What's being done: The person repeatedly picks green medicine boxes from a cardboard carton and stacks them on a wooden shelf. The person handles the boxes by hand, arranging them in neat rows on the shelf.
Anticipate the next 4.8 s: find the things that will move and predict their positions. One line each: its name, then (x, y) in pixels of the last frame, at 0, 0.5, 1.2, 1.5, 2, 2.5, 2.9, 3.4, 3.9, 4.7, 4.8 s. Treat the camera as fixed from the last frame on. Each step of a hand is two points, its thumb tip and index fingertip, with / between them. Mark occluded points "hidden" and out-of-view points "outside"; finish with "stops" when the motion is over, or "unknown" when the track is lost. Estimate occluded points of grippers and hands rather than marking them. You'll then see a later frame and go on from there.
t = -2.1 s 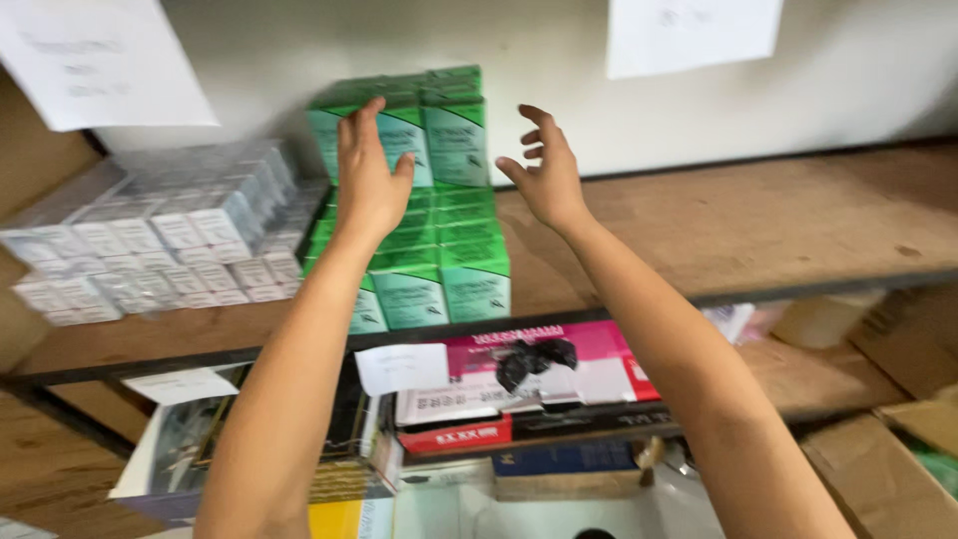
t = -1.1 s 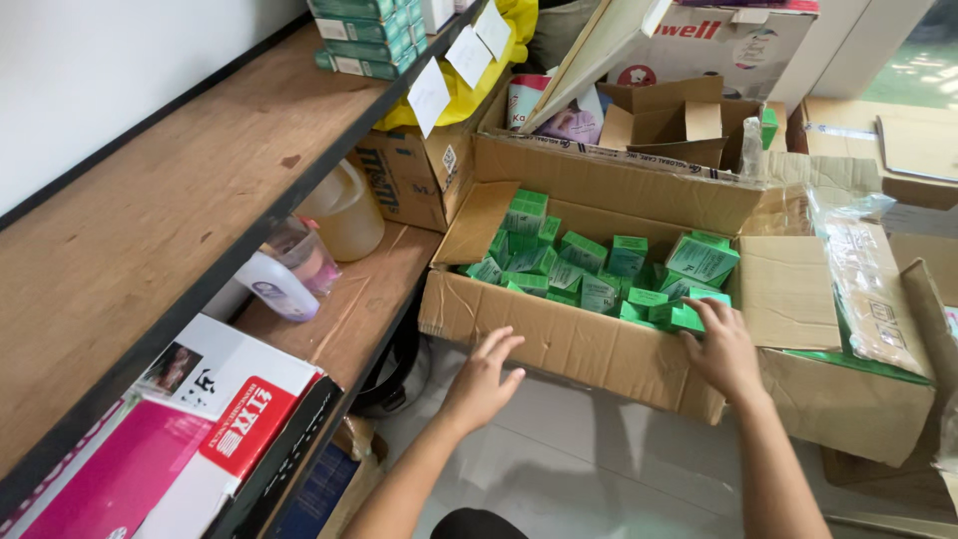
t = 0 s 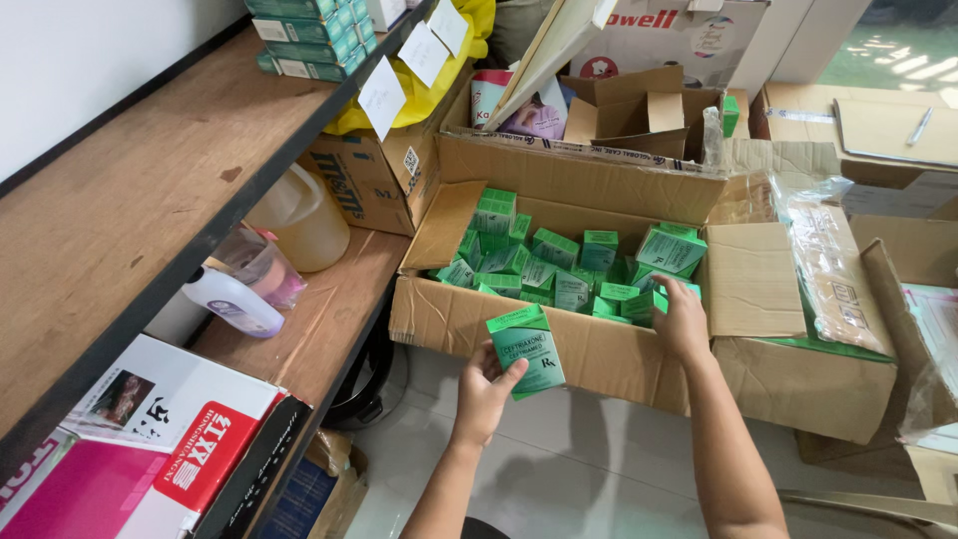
green Ceftriaxone medicine box: (527, 352) (497, 351) hidden hidden hidden hidden hidden hidden hidden hidden hidden
green Ceftriaxone medicine box: (662, 290) (645, 283) outside hidden hidden hidden hidden hidden hidden hidden hidden
left hand: (524, 363)/(516, 344) (500, 357)/(493, 337) outside unknown
right hand: (652, 312)/(653, 280) (653, 285)/(665, 263) outside unknown

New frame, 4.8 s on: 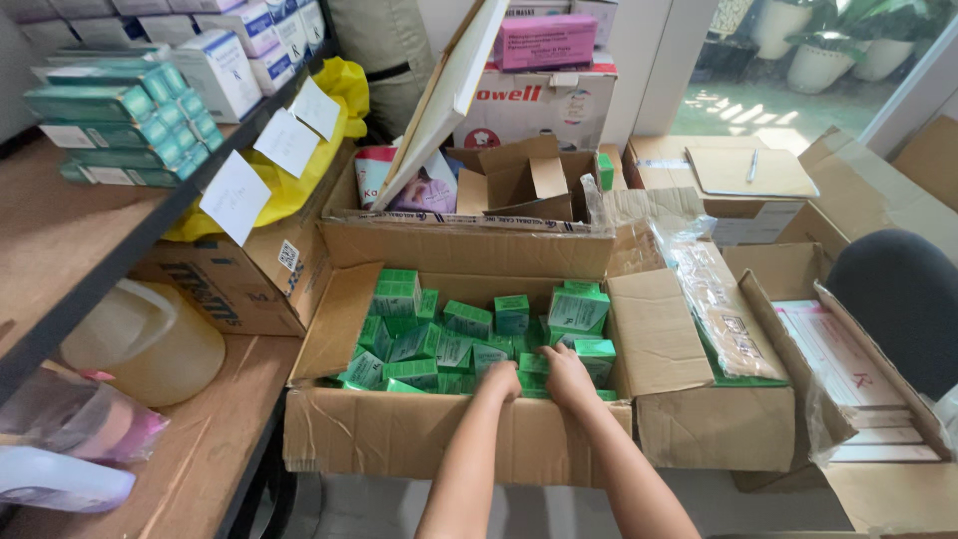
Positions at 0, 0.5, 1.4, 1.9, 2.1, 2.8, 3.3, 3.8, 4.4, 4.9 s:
green Ceftriaxone medicine box: hidden (498, 358) outside hidden hidden hidden hidden hidden hidden hidden
green Ceftriaxone medicine box: (534, 368) (542, 369) (229, 516) hidden hidden hidden hidden hidden hidden hidden
left hand: (516, 391)/(518, 367) (521, 379)/(517, 367) outside/(101, 510) unknown
right hand: (558, 377)/(539, 350) (556, 373)/(546, 349) (298, 393)/(297, 335) unknown

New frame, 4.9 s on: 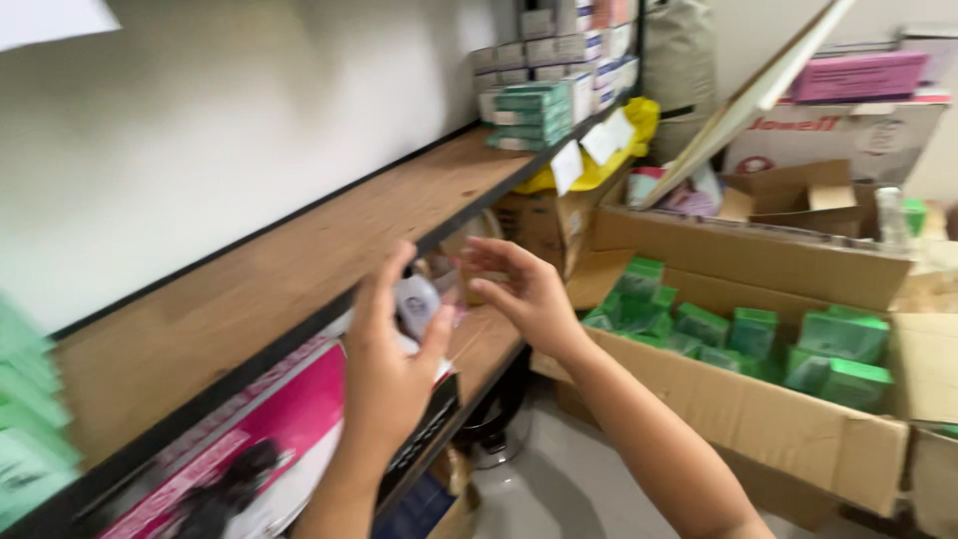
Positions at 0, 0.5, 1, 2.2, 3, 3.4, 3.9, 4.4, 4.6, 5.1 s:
green Ceftriaxone medicine box: hidden hidden hidden (449, 279) outside outside outside outside outside outside
green Ceftriaxone medicine box: hidden hidden (830, 378) (519, 276) outside outside outside outside outside outside
left hand: (446, 308)/(405, 244) (686, 323)/(678, 302) (782, 379)/(766, 355) (430, 312)/(413, 281) outside outside outside outside outside outside
right hand: (476, 284)/(473, 241) (759, 316)/(758, 300) (816, 374)/(827, 342) (551, 271)/(534, 226) outside outside outside outside outside outside

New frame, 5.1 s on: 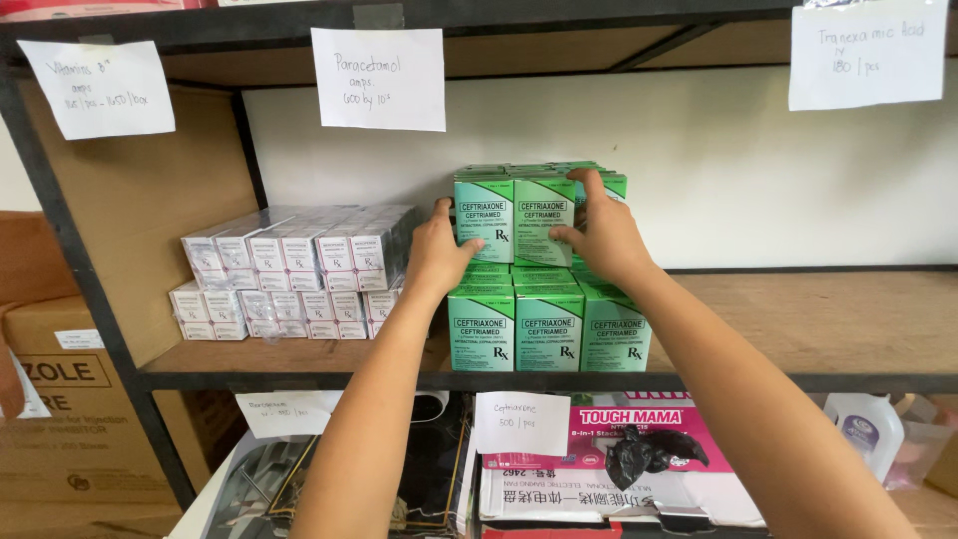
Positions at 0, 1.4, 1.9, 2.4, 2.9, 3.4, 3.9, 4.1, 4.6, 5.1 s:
left hand: (480, 243)/(450, 204) (478, 253)/(450, 206) (476, 254)/(436, 202) (516, 231)/(477, 176) (943, 410)/(933, 336) outside outside outside outside outside
right hand: (552, 232)/(571, 180) (599, 242)/(623, 206) (599, 242)/(625, 203) (620, 240)/(647, 204) outside outside outside outside outside outside

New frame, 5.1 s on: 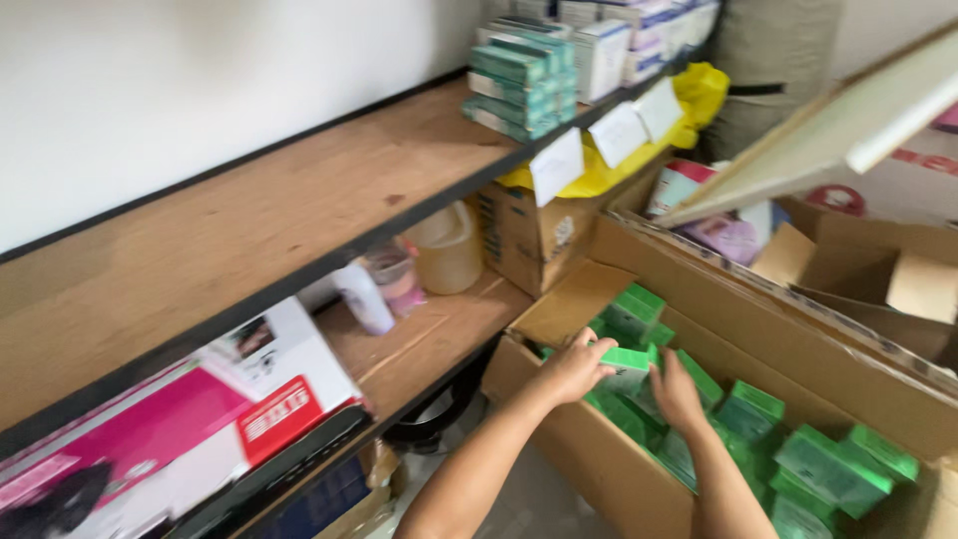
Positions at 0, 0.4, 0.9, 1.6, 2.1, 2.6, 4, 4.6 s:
green Ceftriaxone medicine box: (624, 367) (548, 369) (375, 403) outside outside outside outside outside
green Ceftriaxone medicine box: (653, 392) (644, 394) (458, 410) outside outside outside outside outside
left hand: (612, 371)/(614, 344) (549, 362)/(535, 344) (346, 425)/(357, 354) outside unknown
right hand: (650, 363)/(661, 345) (656, 361)/(672, 359) (485, 402)/(489, 358) outside outside outside (25, 484)/(23, 419) (603, 433)/(607, 404)

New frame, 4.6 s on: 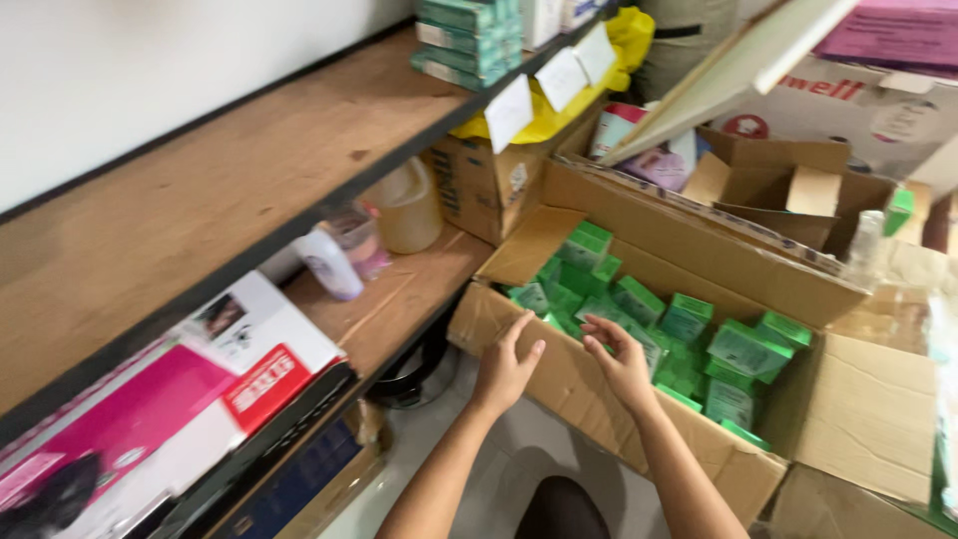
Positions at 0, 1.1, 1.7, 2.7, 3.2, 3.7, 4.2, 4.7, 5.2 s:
green Ceftriaxone medicine box: hidden (636, 352) (656, 328) (423, 409) (311, 447) outside outside outside outside
green Ceftriaxone medicine box: hidden hidden hidden hidden hidden (272, 361) outside outside outside
left hand: (542, 344)/(532, 314) (617, 348)/(613, 332) (598, 359)/(591, 337) (419, 423)/(398, 387) (302, 468)/(278, 424) outside outside outside unknown
right hand: (586, 339)/(587, 317) (633, 360)/(658, 323) (658, 322)/(672, 301) unknown

